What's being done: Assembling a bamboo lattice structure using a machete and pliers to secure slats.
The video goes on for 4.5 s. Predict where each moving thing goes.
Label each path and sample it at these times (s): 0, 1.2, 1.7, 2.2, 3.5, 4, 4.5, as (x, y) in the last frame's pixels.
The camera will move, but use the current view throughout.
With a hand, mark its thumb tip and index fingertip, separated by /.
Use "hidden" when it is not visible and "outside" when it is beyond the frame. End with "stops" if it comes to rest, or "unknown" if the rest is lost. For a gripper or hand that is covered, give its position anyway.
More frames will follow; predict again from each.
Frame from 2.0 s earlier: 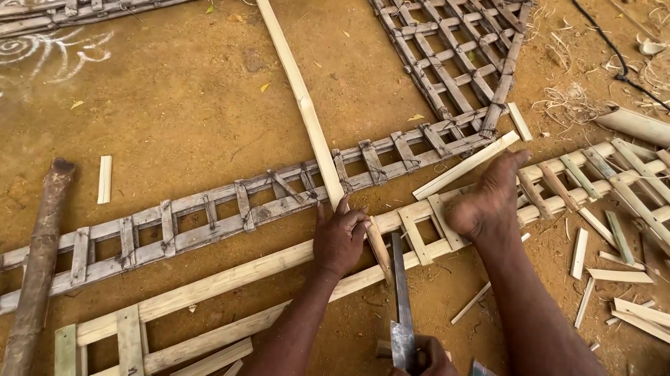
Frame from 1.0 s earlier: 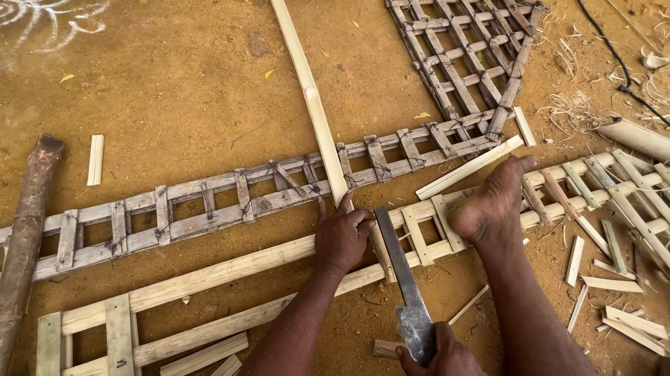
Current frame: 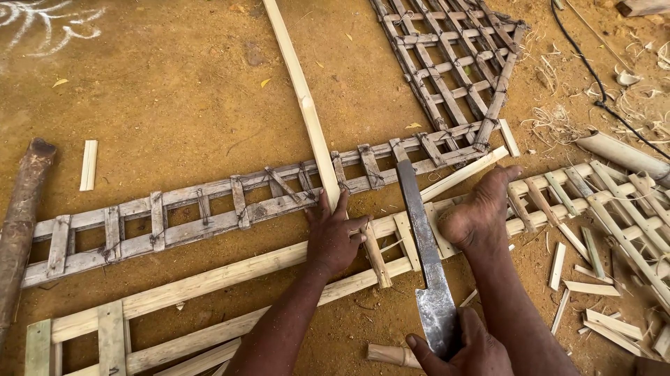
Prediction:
steel machete: (430, 266) (384, 285) (433, 266) (379, 280) (429, 336) (431, 355) (424, 356)
short pale flat bamboo slat: hidden hidden hidden hidden (256, 362) (283, 338) outside
left hand: (366, 239)/(371, 223) (363, 238)/(363, 226) (369, 240)/(368, 227) (363, 238)/(362, 227) (304, 239)/(304, 208) (259, 349)/(261, 347) (322, 366)/(320, 365)
right hand: (523, 172)/(478, 193) (523, 176)/(481, 192) (522, 170)/(472, 185) (521, 175)/(476, 192) (531, 184)/(477, 192) (542, 202)/(493, 207) (572, 219)/(508, 221)

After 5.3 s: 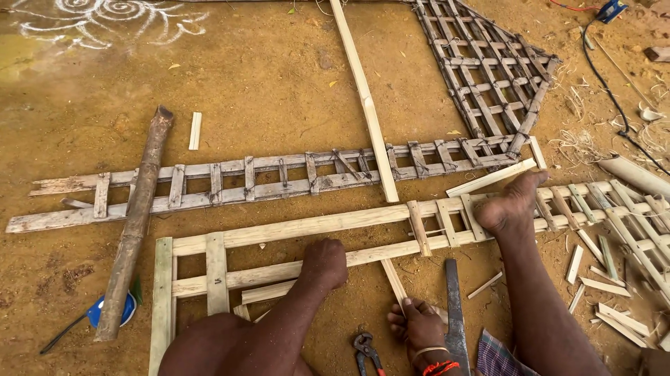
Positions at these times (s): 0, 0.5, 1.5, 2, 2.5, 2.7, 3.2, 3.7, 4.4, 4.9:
short pale flat bamboo slat: (395, 282) (386, 276) (389, 234) (405, 228) (408, 224) (407, 224) (396, 232) (392, 233) (392, 233) hidden
short tan bamboo slat: hidden hidden hidden hidden hidden hidden hidden hidden (357, 284) (390, 236)
left hand: (337, 271)/(333, 260) (336, 272)/(330, 259) (336, 273)/(331, 260) (383, 224)/(383, 201) (381, 223)/(380, 205) (381, 222)/(379, 204) (379, 221)/(378, 200) (300, 320)/(286, 305) (338, 262)/(339, 261) (323, 241)/(321, 243)
right hand: (553, 176)/(508, 192) (555, 175)/(509, 190) (548, 169)/(510, 185) (566, 168)/(513, 187) (568, 167)/(522, 183) (565, 167)/(516, 185) (443, 228)/(445, 226) (375, 278)/(382, 273) (555, 177)/(515, 189) (553, 172)/(509, 187)

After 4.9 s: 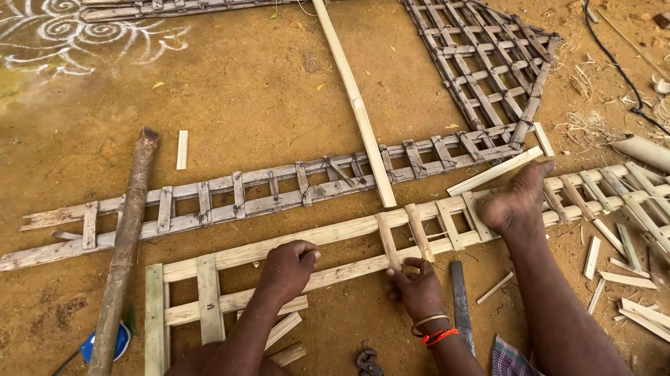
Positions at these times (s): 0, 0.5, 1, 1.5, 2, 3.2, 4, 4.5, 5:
left hand: (316, 254)/(316, 256) (375, 221)/(373, 195) (380, 229)/(378, 206) (380, 228)/(378, 210) (379, 227)/(378, 210) (269, 308)/(269, 293) outside outside outside
right hand: (557, 166)/(511, 184) (570, 160)/(520, 183) (571, 158)/(521, 181) (567, 157)/(517, 179) (568, 156)/(517, 178) outside (552, 183)/(527, 184) (548, 181)/(538, 182) (424, 372)/(435, 367)

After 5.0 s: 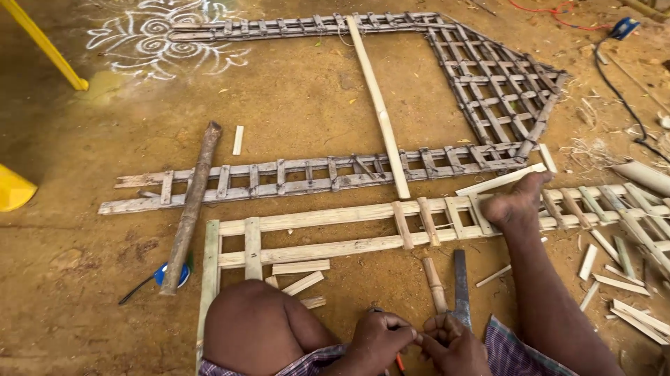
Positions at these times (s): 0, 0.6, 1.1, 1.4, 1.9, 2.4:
short tan bamboo slat: (304, 283) (296, 283) (379, 225) (373, 224) (371, 226) (363, 220)
left hand: (413, 334)/(412, 339) (273, 225)/(275, 226) (292, 217)/(295, 216) (291, 218)/(293, 217) (290, 218)/(293, 218) (265, 218)/(267, 217)
right hand: (416, 335)/(426, 334) (316, 291)/(314, 287) (384, 245)/(382, 244) (374, 250)/(382, 240) (374, 251)/(383, 243) (317, 312)/(317, 302)

